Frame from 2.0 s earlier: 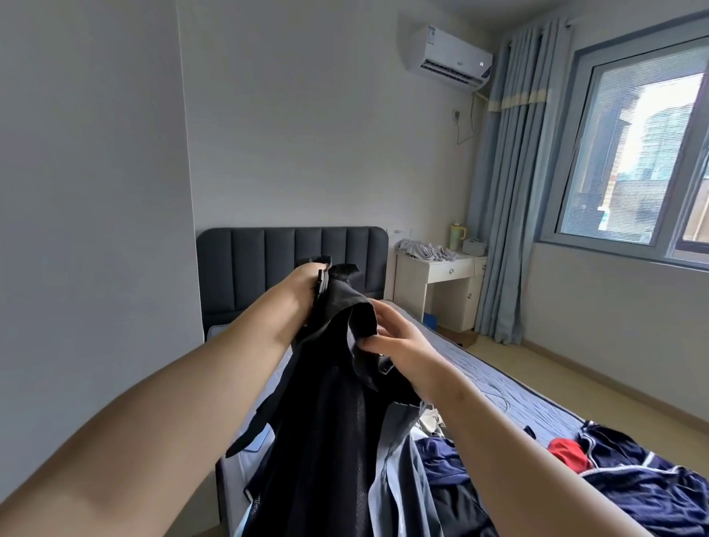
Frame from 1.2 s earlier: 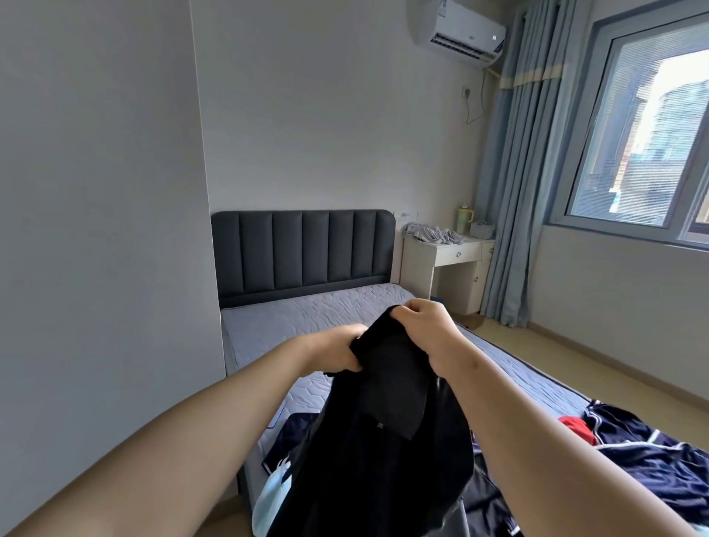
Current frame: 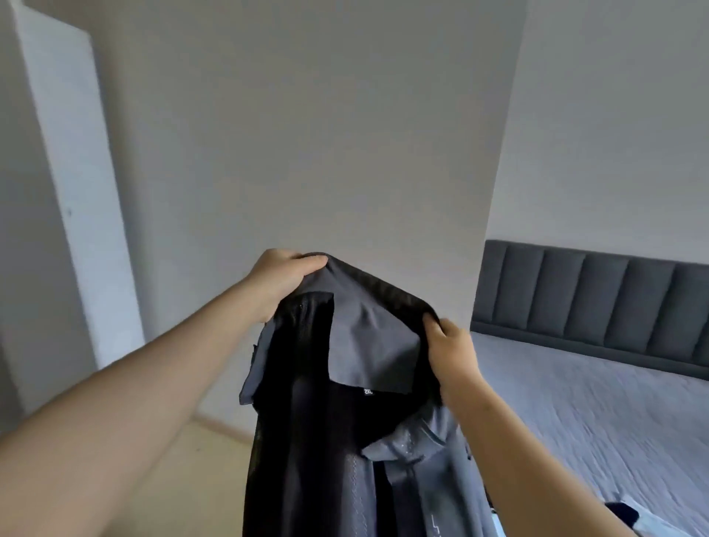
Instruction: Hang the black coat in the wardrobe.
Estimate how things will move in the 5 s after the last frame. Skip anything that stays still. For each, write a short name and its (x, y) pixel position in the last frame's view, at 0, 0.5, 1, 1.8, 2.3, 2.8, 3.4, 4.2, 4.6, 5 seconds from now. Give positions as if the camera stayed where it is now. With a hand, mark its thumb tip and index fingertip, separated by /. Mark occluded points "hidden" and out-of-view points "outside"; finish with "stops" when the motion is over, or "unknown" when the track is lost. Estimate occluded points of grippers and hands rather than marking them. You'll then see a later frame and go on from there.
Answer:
black coat: (354, 410) (82, 432) outside outside outside outside outside outside outside outside
left hand: (325, 255)/(317, 268) (108, 252)/(80, 275) outside outside outside outside outside outside outside outside
right hand: (423, 315)/(419, 336) (87, 343)/(93, 341) outside outside outside outside outside outside outside outside

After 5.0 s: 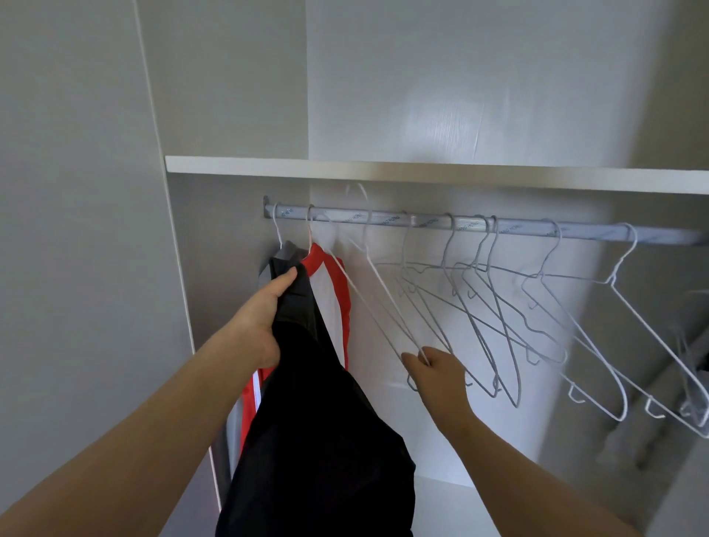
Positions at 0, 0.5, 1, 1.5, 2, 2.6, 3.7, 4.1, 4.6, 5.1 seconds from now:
black coat: (316, 437) (336, 428) (356, 426) (287, 396) (309, 398) (345, 406) (388, 405) (347, 361) (296, 352) (311, 382)
white wire hanger: (379, 293) (361, 297) (422, 333) (453, 349) (456, 394) (434, 381) (493, 336) (450, 242) (415, 244) (381, 307)
left hand: (310, 270)/(320, 300) (344, 262)/(347, 274) (369, 297)/(367, 297) (267, 241)/(259, 243) (300, 256)/(302, 260) (407, 287)/(417, 288) (434, 295)/(447, 257) (380, 221)/(388, 204) (331, 211)/(341, 188) (301, 261)/(318, 253)
right hand: (404, 355)/(427, 373) (441, 363)/(462, 391) (412, 292)/(399, 325) (482, 325)/(480, 345) (455, 363)/(457, 386) (421, 340)/(421, 338) (486, 266)/(491, 260) (449, 353)/(454, 368) (397, 408)/(390, 409) (476, 332)/(475, 350)

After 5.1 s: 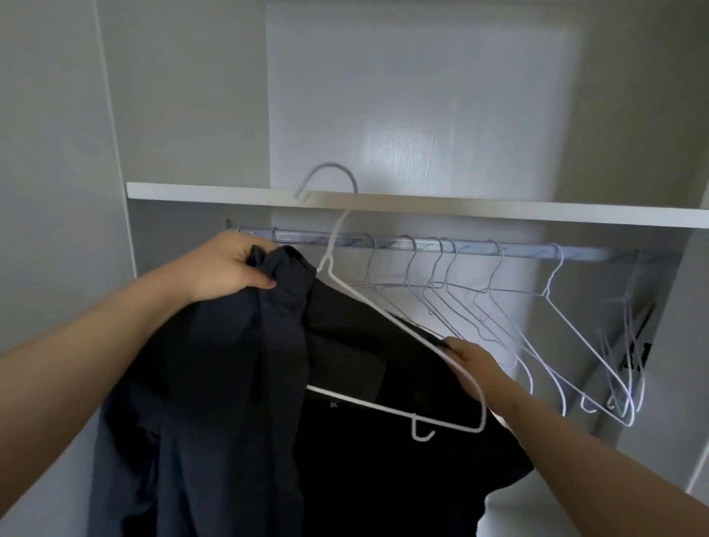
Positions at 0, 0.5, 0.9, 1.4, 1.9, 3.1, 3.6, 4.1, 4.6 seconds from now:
black coat: (282, 404) (326, 416) (350, 412) (347, 419) (354, 412) (354, 402) (391, 419) (424, 452) (390, 426)
white wire hanger: (349, 327) (383, 345) (379, 318) (383, 321) (403, 337) (390, 297) (427, 328) (416, 383) (381, 335)
left hand: (271, 285)/(288, 277) (321, 307)/(327, 302) (325, 314)/(342, 304) (335, 326)/(356, 319) (323, 306)/(338, 306) (336, 288)/(331, 268) (375, 314)/(388, 314) (349, 361)/(362, 361) (309, 350)/(326, 346)
right hand: (436, 345)/(436, 362) (455, 312)/(458, 328) (398, 298)/(403, 312) (363, 328)/(386, 337) (406, 330)/(424, 351) (407, 285)/(416, 329) (447, 307)/(468, 336) (435, 378)/(437, 395) (387, 361)/(383, 348)

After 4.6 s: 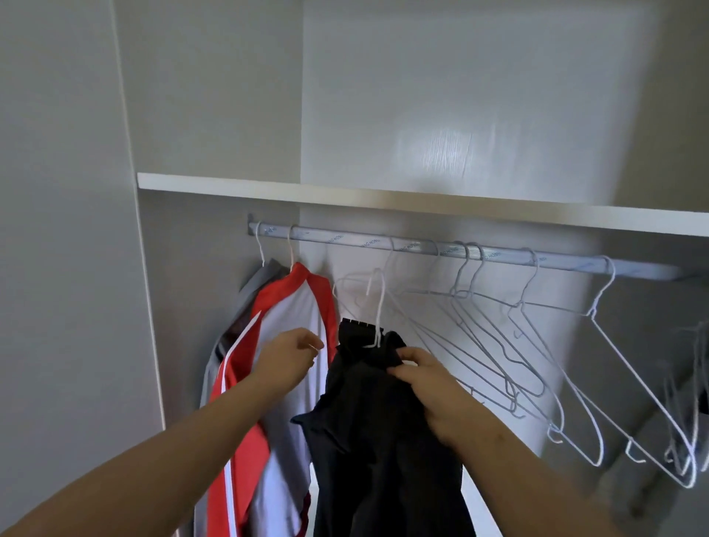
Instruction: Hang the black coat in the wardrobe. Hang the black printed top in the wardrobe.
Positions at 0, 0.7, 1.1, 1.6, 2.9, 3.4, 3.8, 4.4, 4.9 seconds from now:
black coat: (382, 443) (320, 339) (314, 346) (301, 355) (315, 399) (315, 399) hidden hidden hidden
white wire hanger: (378, 343) (329, 252) (323, 270) (318, 271) hidden hidden hidden hidden hidden
left hand: (306, 351)/(323, 349) (272, 298)/(275, 288) (275, 311)/(283, 298) (277, 313)/(284, 298) outside outside unknown
right hand: (382, 372)/(380, 357) (336, 269)/(325, 260) (319, 294)/(313, 284) (306, 297)/(302, 288) outside outside unknown

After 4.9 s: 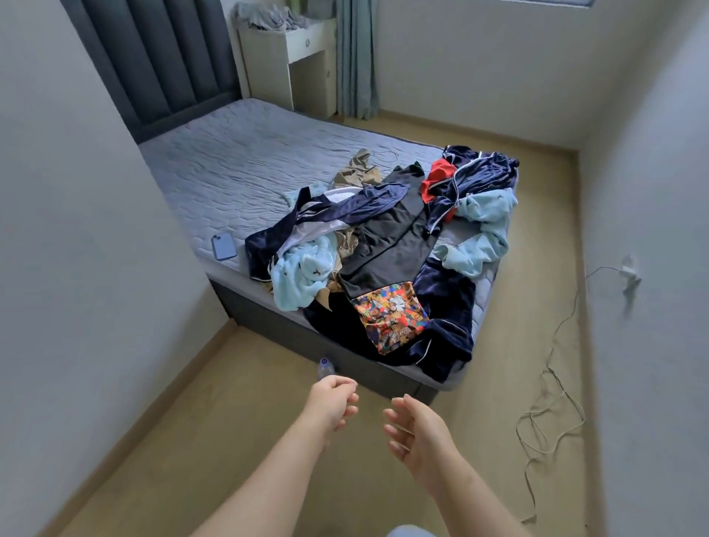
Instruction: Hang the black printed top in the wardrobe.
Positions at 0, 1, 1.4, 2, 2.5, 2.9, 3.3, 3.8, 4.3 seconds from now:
black top with printed sleeves: (388, 244) (380, 266) (375, 276) (379, 242) (392, 270) (393, 284) (375, 277) (367, 303) (357, 302)
left hand: (350, 382)/(357, 384) (370, 300)/(368, 304) (368, 310)/(368, 314) (378, 233)/(384, 227) (371, 219)/(376, 231) (409, 224)/(426, 222) (402, 191)/(397, 183) (384, 200)/(392, 192) (357, 188)/(373, 170)
right hand: (400, 400)/(390, 404) (420, 310)/(417, 308) (425, 308)/(422, 309) (414, 241)/(409, 248) (424, 238)/(424, 226) (449, 216)/(437, 206) (446, 231)/(442, 223) (404, 209)/(382, 181) (393, 218)/(393, 211)

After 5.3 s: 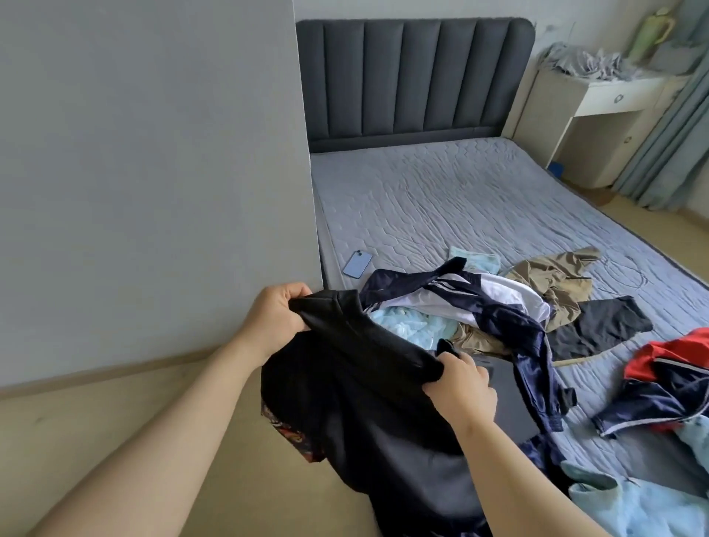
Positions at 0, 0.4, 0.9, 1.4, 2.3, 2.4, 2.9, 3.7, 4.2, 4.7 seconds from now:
black top with printed sleeves: (382, 415) (251, 402) outside outside hidden hidden hidden hidden hidden hidden
left hand: (308, 326)/(309, 318) (123, 344)/(113, 329) outside outside unknown
right hand: (434, 379)/(434, 366) (328, 335)/(325, 326) outside outside unknown

